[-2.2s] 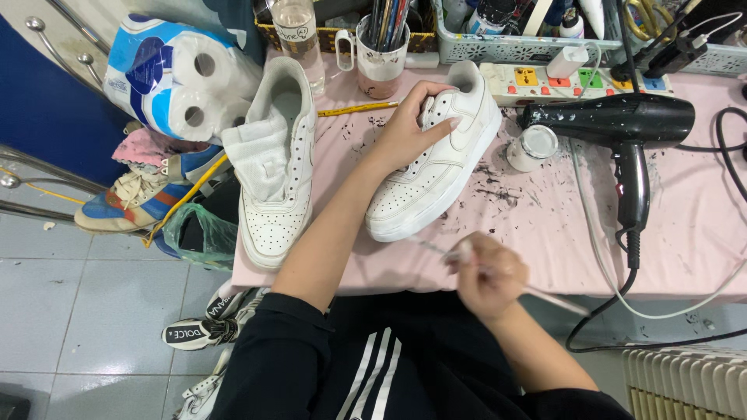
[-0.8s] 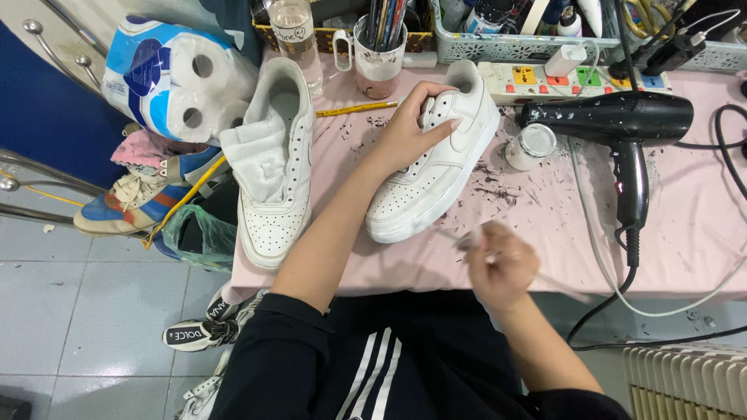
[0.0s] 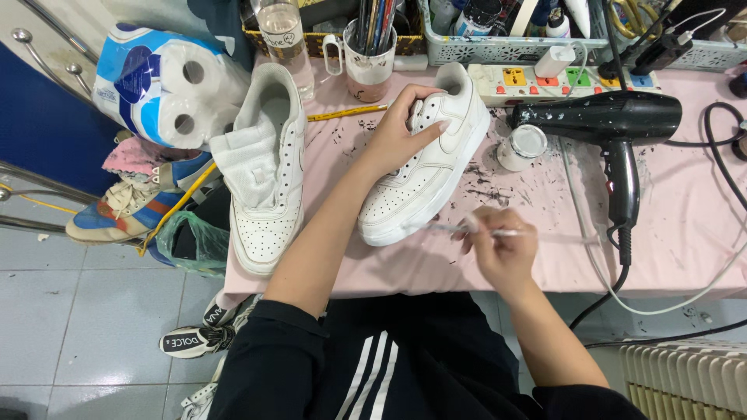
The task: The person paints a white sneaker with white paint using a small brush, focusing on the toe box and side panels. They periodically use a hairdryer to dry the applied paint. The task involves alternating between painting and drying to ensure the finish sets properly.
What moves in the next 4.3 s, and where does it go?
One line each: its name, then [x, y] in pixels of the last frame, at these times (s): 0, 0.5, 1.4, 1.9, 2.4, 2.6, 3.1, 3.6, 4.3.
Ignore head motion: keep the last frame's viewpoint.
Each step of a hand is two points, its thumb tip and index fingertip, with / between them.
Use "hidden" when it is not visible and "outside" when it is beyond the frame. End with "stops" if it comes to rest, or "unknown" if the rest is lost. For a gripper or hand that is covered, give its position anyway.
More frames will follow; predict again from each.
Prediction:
white sneaker: [427, 161] [427, 160] [431, 159] [431, 160] [435, 158] [430, 157] [441, 146] [449, 139] [451, 138]
thin paintbrush: [511, 233] [550, 214] [564, 195] [569, 189] [623, 189] [629, 190] [573, 203] [524, 215] [524, 215]
black hair dryer: [614, 120] [614, 120] [614, 120] [614, 120] [614, 120] [614, 120] [614, 120] [614, 120] [705, 80]
left hand: [445, 128]/[440, 94] [444, 127]/[440, 94] [440, 127]/[435, 98] [441, 128]/[438, 97] [431, 117]/[433, 96] [428, 113]/[431, 95] [424, 103]/[422, 84] [417, 106]/[416, 85] [418, 108]/[418, 90]
right hand: [472, 222]/[482, 231] [528, 190]/[537, 195] [549, 181]/[550, 192] [550, 174]/[552, 185] [624, 175]/[613, 188] [635, 175]/[620, 188] [591, 181]/[583, 187] [597, 180]/[627, 166] [665, 158]/[690, 145]

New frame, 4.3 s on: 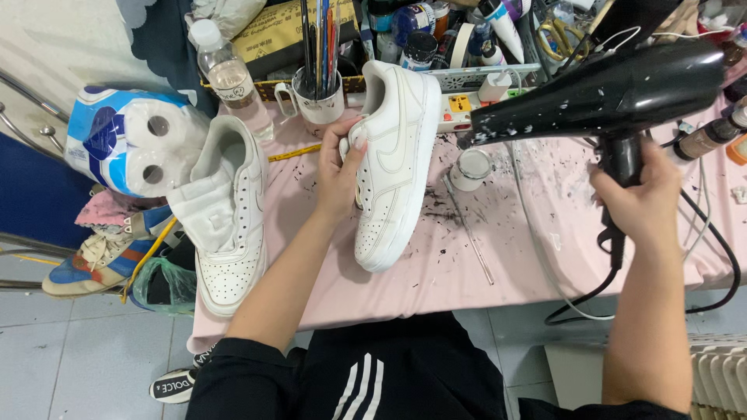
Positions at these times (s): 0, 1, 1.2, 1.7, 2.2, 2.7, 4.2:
black hair dryer: [613, 96] [576, 42] [571, 45] [580, 75] [557, 150] [544, 200] [519, 275]
right hand: [591, 167]/[611, 154] [580, 108]/[604, 74] [577, 108]/[603, 74] [580, 143]/[604, 115] [562, 199]/[584, 187] [561, 225]/[587, 193] [567, 256]/[572, 232]

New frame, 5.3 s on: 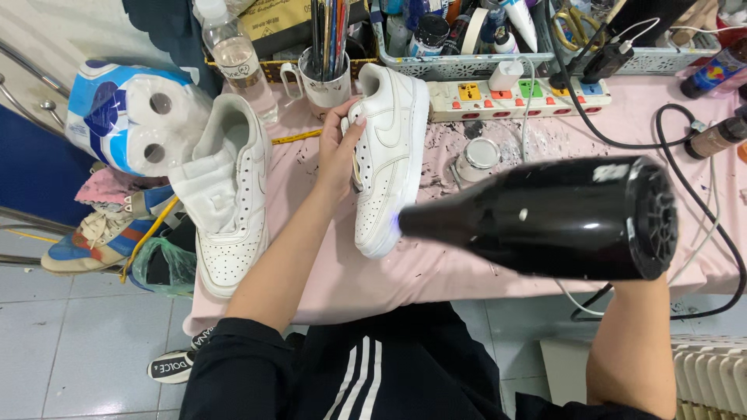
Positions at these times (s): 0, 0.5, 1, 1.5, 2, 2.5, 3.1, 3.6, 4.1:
black hair dryer: [557, 218] [556, 230] [574, 205] [582, 195] [584, 180] [589, 183] [556, 231] [590, 197] [610, 142]
right hand: [595, 210]/[628, 180] [591, 207]/[629, 175] [588, 207]/[630, 174] [578, 203]/[626, 174] [571, 204]/[604, 181] [568, 208]/[617, 178] [570, 209]/[617, 178] [576, 206]/[618, 182] [578, 186]/[610, 170]

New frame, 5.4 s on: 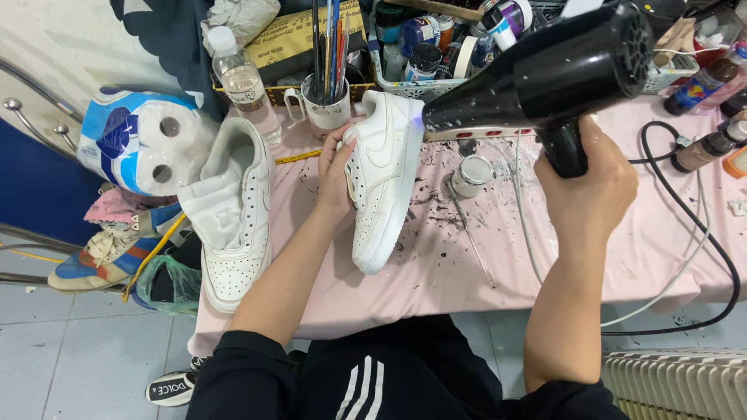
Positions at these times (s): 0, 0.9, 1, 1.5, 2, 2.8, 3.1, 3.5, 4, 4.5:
black hair dryer: [551, 73] [516, 65] [525, 59] [548, 76] [550, 167] [538, 147] [552, 121] [572, 95] [554, 66] [566, 129]
right hand: [549, 158]/[577, 120] [525, 154]/[549, 109] [533, 147]/[560, 103] [551, 156]/[579, 129] [554, 223]/[567, 212] [549, 195]/[562, 182] [557, 182]/[574, 161] [567, 160]/[587, 149] [559, 135]/[583, 133] [565, 188]/[576, 176]

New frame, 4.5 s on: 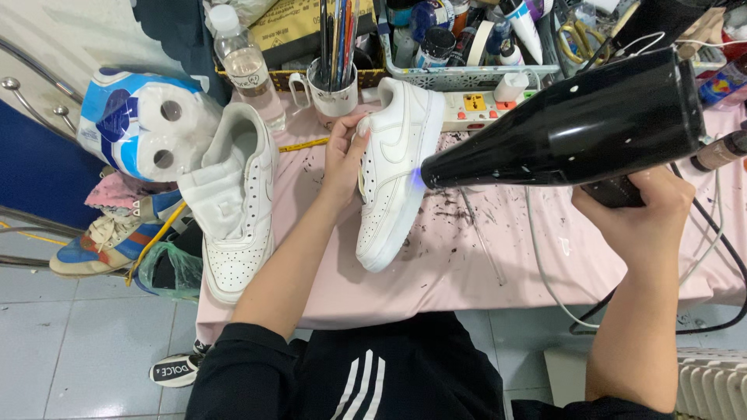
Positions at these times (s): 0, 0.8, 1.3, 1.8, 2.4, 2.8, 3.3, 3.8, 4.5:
black hair dryer: [587, 126] [513, 278] [478, 251] [487, 212] [577, 99] [580, 59] [633, 46] [617, 46] [595, 132]
left hand: [366, 129]/[368, 120] [366, 129]/[367, 118] [362, 128]/[362, 117] [362, 129]/[364, 118] [361, 132]/[361, 118] [360, 134]/[361, 122] [355, 135]/[355, 129] [358, 136]/[355, 130] [360, 132]/[363, 123]
right hand: [582, 189]/[596, 176] [554, 260]/[565, 234] [527, 229]/[545, 214] [535, 223]/[555, 208] [575, 164]/[596, 150] [581, 132]/[606, 122] [623, 124]/[642, 105] [617, 122]/[635, 101] [582, 173]/[611, 158]

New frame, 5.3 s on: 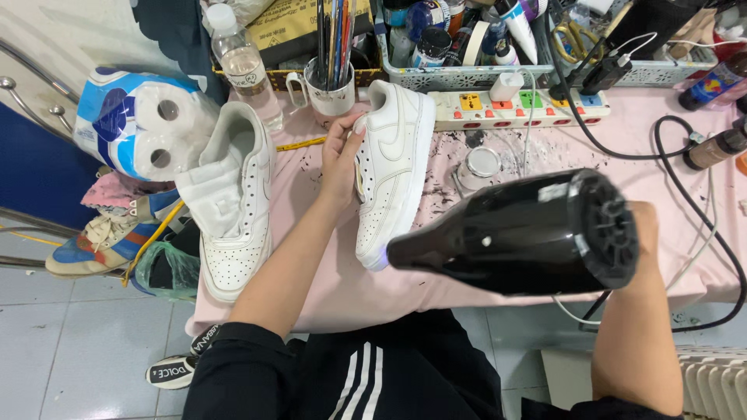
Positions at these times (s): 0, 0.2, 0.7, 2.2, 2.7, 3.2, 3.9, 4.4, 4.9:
black hair dryer: [531, 234] [554, 196] [605, 111] [540, 192] [539, 192] [616, 86] [588, 117] [563, 130] [563, 130]
left hand: [362, 129]/[364, 120] [363, 129]/[365, 118] [359, 128]/[364, 118] [360, 132]/[364, 120] [360, 131]/[364, 120] [359, 133]/[365, 121] [359, 133]/[365, 122] [368, 131]/[372, 120] [393, 113]/[395, 104]
right hand: [569, 212]/[583, 190] [579, 212]/[596, 189] [599, 167]/[616, 160] [558, 207]/[582, 174] [576, 207]/[585, 189] [601, 155]/[625, 145] [573, 167]/[584, 161] [567, 159]/[596, 144] [445, 181]/[406, 169]

